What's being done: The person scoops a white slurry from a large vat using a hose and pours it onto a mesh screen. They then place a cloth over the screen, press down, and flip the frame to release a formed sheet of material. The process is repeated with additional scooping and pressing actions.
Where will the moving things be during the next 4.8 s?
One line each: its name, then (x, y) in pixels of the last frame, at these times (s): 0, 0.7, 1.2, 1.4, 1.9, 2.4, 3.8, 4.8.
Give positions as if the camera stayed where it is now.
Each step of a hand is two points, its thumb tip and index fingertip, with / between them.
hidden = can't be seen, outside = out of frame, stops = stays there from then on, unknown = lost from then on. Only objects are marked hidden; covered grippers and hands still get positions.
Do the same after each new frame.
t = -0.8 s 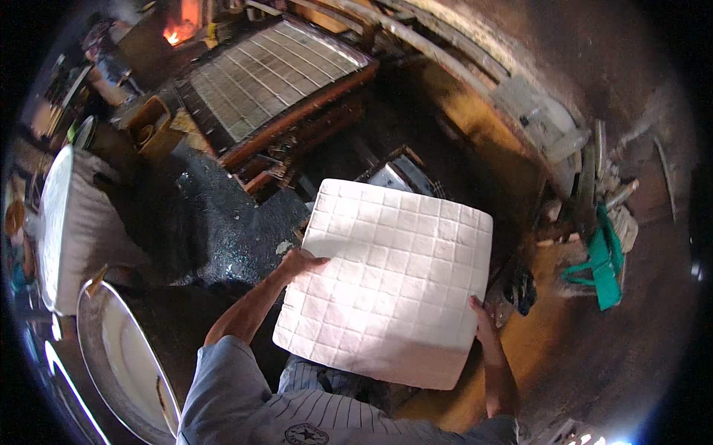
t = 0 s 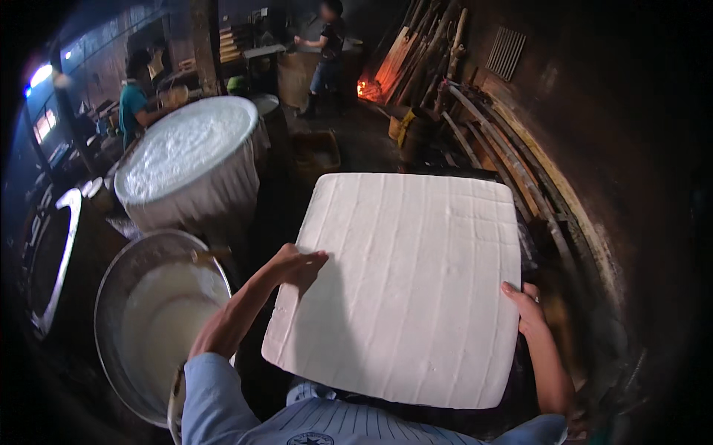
white grid-marked tofu slab: (401, 287) (349, 149) (368, 123) (378, 118) (361, 102) (338, 88) (332, 71) (328, 69)
left hand: (323, 255)/(306, 271) (294, 124)/(288, 134) (325, 102)/(319, 109) (341, 98)/(335, 105) (331, 88)/(326, 95) (314, 80)/(311, 85) (317, 58)/(315, 61) (317, 106)/(316, 109)
right hand: (503, 287)/(505, 284) (405, 126)/(412, 131) (409, 100)/(417, 107) (414, 98)/(423, 103) (393, 79)/(395, 81) (366, 68)/(368, 70) (353, 61)/(355, 63) (345, 69)/(345, 73)

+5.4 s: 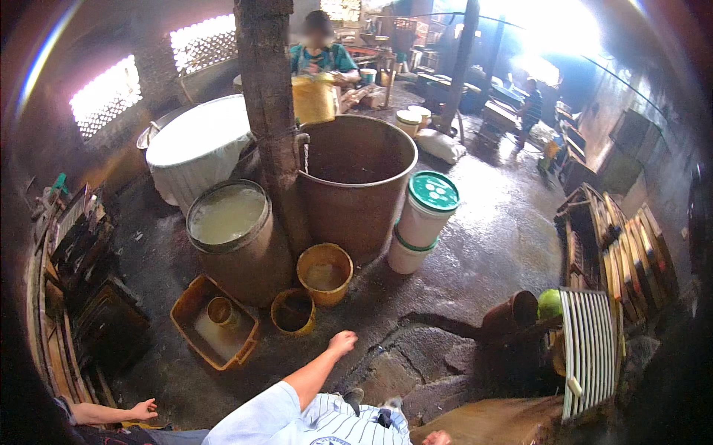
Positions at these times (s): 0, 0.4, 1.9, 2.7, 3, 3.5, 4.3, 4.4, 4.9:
left hand: (362, 343)/(361, 341) (304, 334)/(306, 336) (324, 181)/(322, 186) (314, 186)/(317, 190) (300, 200)/(305, 199) (307, 184)/(309, 185) (325, 153)/(332, 154) (328, 151)/(335, 152) (360, 157)/(366, 154)
right hand: (451, 425)/(449, 427) (452, 307)/(451, 304) (317, 172)/(313, 173) (328, 153)/(322, 156) (311, 171)/(308, 175) (316, 173)/(313, 175) (340, 106)/(330, 105) (337, 122)/(325, 126) (445, 181)/(443, 181)

